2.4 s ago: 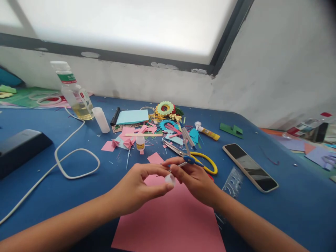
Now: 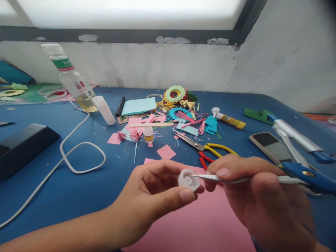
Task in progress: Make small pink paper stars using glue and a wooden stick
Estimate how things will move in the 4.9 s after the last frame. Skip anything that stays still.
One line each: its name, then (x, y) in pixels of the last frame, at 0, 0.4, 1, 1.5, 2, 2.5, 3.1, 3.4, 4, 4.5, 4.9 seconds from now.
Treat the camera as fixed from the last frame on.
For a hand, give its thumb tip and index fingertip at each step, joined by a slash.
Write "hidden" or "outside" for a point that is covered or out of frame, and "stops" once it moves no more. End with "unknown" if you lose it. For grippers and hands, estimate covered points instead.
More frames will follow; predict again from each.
small white plastic cap: (188, 180) (186, 178) (180, 178) (176, 179) (176, 179) (183, 177) (191, 185) (186, 191) (181, 196) (185, 198) (185, 202)
blue and silver drawing compass: hidden hidden (252, 150) (235, 153) (204, 148) (190, 161) (183, 159) stops
left hand: (198, 195)/(199, 180) (197, 190)/(191, 179) (182, 177)/(185, 173) (179, 172)/(174, 180) (175, 182)/(177, 171) (188, 188)/(184, 176) (183, 176)/(191, 178) (184, 184)/(186, 189) (180, 189)/(178, 203) (182, 185)/(181, 196) (182, 193)/(183, 200)
right hand: (263, 179)/(228, 178) (267, 178)/(227, 175) (219, 151)/(203, 167) (212, 161)/(199, 182) (199, 156)/(209, 175) (189, 168)/(197, 177) (192, 174)/(186, 201) (185, 185)/(184, 207) (178, 190)/(181, 209) (185, 191)/(188, 217) (183, 195)/(183, 213)

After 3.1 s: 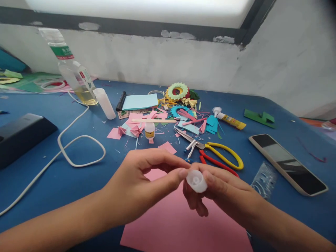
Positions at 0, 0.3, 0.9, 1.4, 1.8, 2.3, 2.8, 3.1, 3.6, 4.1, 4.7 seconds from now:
small white plastic cap: (196, 181) (191, 187) (185, 192) (190, 194) (190, 198) (189, 198) (193, 197) (195, 190) (201, 187) (195, 178) (190, 179)
left hand: (188, 173)/(196, 174) (189, 180)/(191, 185) (184, 186)/(181, 199) (187, 181)/(184, 192) (188, 189)/(187, 197) (183, 188)/(178, 200) (181, 187)/(177, 200) (178, 180)/(179, 196) (165, 173)/(167, 187) (187, 182)/(189, 177) (200, 194)/(208, 181)
right hand: (198, 171)/(190, 198) (189, 181)/(187, 203) (181, 187)/(184, 205) (190, 187)/(192, 213) (187, 191)/(186, 209) (190, 192)/(192, 212) (191, 185)/(193, 209) (194, 175)/(195, 204) (197, 174)/(197, 194) (198, 169)/(192, 184) (187, 173)/(181, 192)

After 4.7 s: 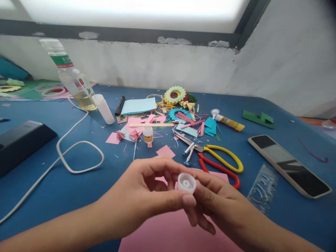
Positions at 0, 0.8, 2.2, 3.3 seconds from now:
small white plastic cap: (186, 184) (194, 200) (189, 197) (191, 191)
left hand: (196, 200)/(203, 187) (212, 225)/(220, 211) (195, 207)/(197, 187) (201, 208)/(204, 197)
right hand: (184, 178)/(178, 198) (192, 198)/(187, 231) (208, 211)/(184, 200) (214, 184)/(204, 186)

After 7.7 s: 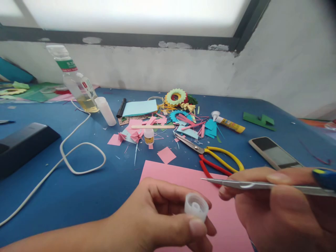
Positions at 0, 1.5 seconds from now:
small white plastic cap: (196, 208) (179, 202)
blue and silver drawing compass: (323, 178) (277, 175)
left hand: (208, 230)/(212, 215) (206, 216)/(191, 224)
right hand: (245, 184)/(264, 183) (233, 184)/(224, 188)

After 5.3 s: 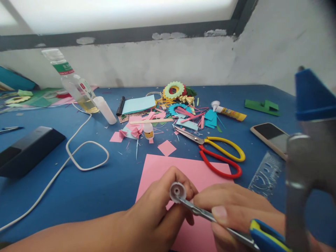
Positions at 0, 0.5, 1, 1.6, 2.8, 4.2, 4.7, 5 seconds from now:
small white plastic cap: (177, 192) (180, 188) (180, 183) (179, 184) (132, 166) stops
blue and silver drawing compass: hidden hidden (251, 217) (264, 151) (238, 123) (222, 118) (213, 124) (209, 127)
left hand: (190, 199)/(191, 205) (198, 196)/(191, 200) (197, 193)/(193, 202) (196, 189)/(194, 198) unknown

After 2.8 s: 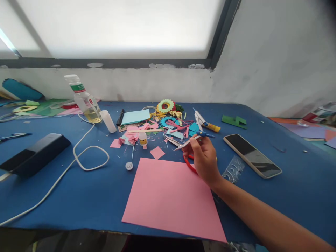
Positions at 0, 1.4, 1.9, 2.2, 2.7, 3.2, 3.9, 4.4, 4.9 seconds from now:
blue and silver drawing compass: (200, 134) (195, 130) (190, 134) (188, 137) (184, 141) hidden hidden (181, 148) hidden
flat wooden stick: (145, 130) (145, 130) (145, 130) (145, 130) (145, 130) (145, 130) (145, 130) (152, 131) (171, 152)
small glue bottle with yellow label: (143, 139) (143, 139) (143, 139) (143, 139) (143, 139) (143, 139) (143, 139) (143, 139) (152, 150)
right hand: (191, 137)/(190, 142) (187, 134)/(182, 132) unknown

